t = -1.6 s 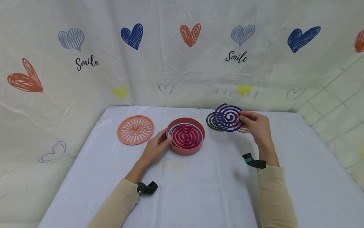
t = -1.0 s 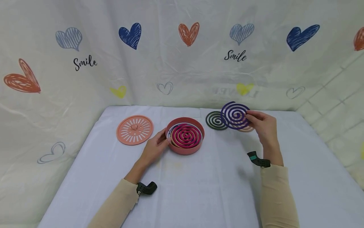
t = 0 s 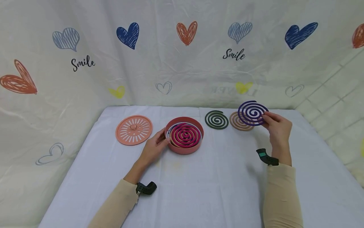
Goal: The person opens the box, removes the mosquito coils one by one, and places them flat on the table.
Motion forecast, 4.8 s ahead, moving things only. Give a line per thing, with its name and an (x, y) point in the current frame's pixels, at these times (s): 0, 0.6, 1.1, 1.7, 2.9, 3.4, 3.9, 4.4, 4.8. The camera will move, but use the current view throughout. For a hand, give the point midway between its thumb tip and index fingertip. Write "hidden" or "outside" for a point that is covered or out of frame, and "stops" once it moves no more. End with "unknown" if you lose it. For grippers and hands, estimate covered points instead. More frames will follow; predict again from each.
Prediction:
purple mosquito coil: (253, 113) (260, 116) (265, 118) (269, 121) (269, 122) stops
right hand: (269, 113) (275, 116) (279, 120) (282, 122) (280, 126) (278, 127) (279, 129) (282, 130) (283, 127)

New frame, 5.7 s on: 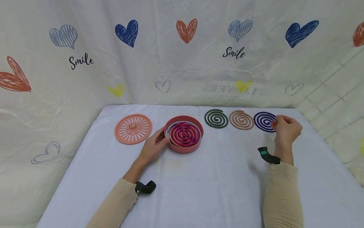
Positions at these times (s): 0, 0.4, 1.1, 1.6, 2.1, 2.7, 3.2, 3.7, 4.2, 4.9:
right hand: (283, 116) (282, 111) (270, 104) (258, 103) (244, 104) (229, 106) (213, 108) (202, 113) (195, 120) (192, 126)

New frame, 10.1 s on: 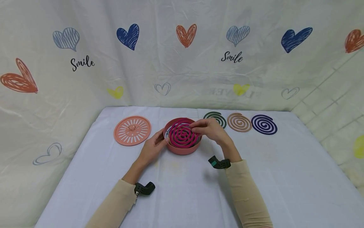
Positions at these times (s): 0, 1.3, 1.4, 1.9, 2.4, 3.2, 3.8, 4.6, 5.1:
magenta mosquito coil: (184, 135) (200, 122) (200, 123) (201, 122) (203, 119) (216, 123) (218, 130) (218, 135) (219, 138)
right hand: (196, 129) (213, 119) (214, 119) (215, 118) (217, 116) (231, 121) (233, 130) (231, 134) (232, 137)

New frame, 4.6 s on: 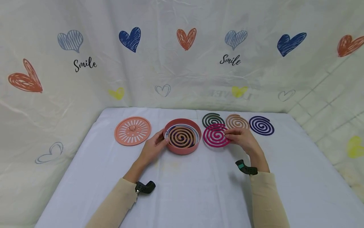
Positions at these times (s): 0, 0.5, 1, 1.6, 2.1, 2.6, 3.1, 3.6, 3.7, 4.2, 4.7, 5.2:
right hand: (230, 134) (231, 137) (232, 140) (235, 140) (236, 137) (235, 132) (232, 130) (227, 128) (226, 128) (219, 127) (213, 125) (204, 122)

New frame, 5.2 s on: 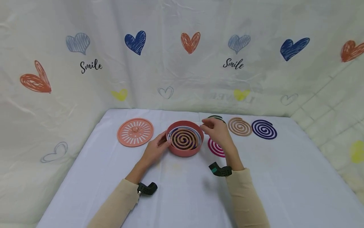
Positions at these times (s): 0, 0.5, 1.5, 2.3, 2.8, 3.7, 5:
right hand: (206, 124) (202, 126) (195, 132) (192, 136) (190, 136) (190, 137) (192, 132)

